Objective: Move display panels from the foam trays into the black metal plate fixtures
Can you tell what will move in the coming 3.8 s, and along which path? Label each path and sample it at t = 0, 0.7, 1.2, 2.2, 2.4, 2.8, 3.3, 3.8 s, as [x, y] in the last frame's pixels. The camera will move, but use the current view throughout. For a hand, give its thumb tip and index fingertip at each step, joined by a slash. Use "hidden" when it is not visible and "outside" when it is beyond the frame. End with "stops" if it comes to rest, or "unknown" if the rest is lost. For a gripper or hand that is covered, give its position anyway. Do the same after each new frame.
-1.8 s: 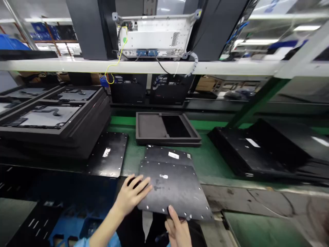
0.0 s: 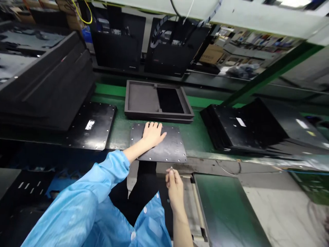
thin metal hand tool: [171, 172] [171, 175] [177, 181] [182, 181] [179, 178] [176, 181] [177, 168] hidden
left hand: [165, 133]/[160, 126] [168, 131]/[164, 127] [168, 131]/[163, 127] [168, 131]/[162, 126] [168, 131]/[162, 126] [168, 131]/[163, 126] [168, 131]/[162, 126] [167, 163]/[169, 140]
right hand: [172, 170]/[168, 172] [169, 165]/[164, 169] [176, 164]/[172, 168] [178, 165]/[174, 170] [178, 168]/[174, 172] [175, 164]/[171, 169] [174, 162]/[174, 169] [176, 165]/[175, 166]

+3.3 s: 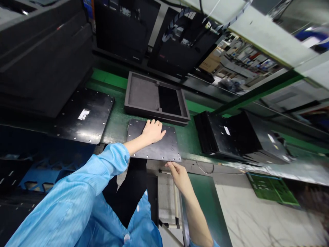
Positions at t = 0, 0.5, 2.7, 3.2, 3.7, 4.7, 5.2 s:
left hand: [165, 131]/[160, 125] [161, 162]/[165, 140] [158, 164]/[161, 150] [157, 163]/[162, 150] [156, 159]/[162, 149] [130, 163]/[123, 148] [129, 157]/[125, 141]

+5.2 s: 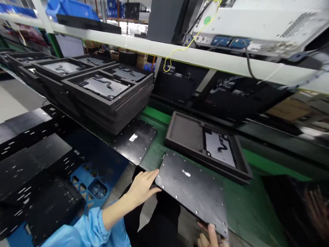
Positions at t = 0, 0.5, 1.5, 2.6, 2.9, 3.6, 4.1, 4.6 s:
black metal plate with torn white label: [135, 140] [134, 140] [163, 195] [189, 183] stops
thin metal hand tool: hidden hidden hidden [202, 240] [210, 235] hidden hidden hidden
left hand: [161, 191]/[161, 171] [139, 164]/[141, 152] [138, 213]/[145, 214] [197, 179]/[195, 167] [214, 181]/[206, 168] [212, 181]/[205, 169] [212, 194]/[211, 175] [187, 199]/[201, 198]

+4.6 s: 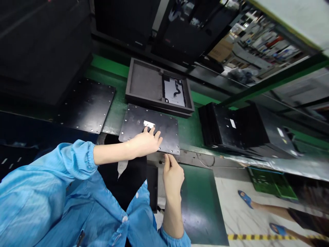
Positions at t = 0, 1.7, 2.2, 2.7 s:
silver-backed display panel with flex cable: hidden hidden [203, 131] [171, 74]
left hand: [151, 144]/[161, 139] [152, 148]/[162, 146] [150, 153]/[157, 139] [152, 155]/[158, 138]

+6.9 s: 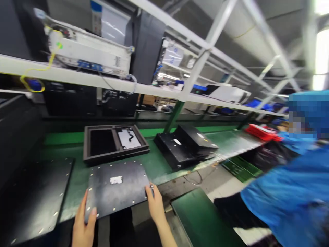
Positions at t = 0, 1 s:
right hand: [147, 186]/[145, 184] [121, 145]/[119, 143]

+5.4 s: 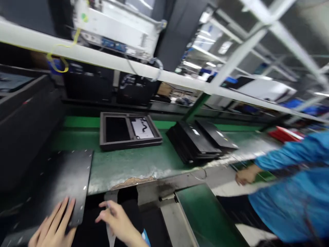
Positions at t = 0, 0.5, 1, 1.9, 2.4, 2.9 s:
plain black metal plate with screws: hidden hidden [137, 184] [138, 174] stops
thin metal hand tool: hidden hidden [144, 208] [158, 203] hidden hidden

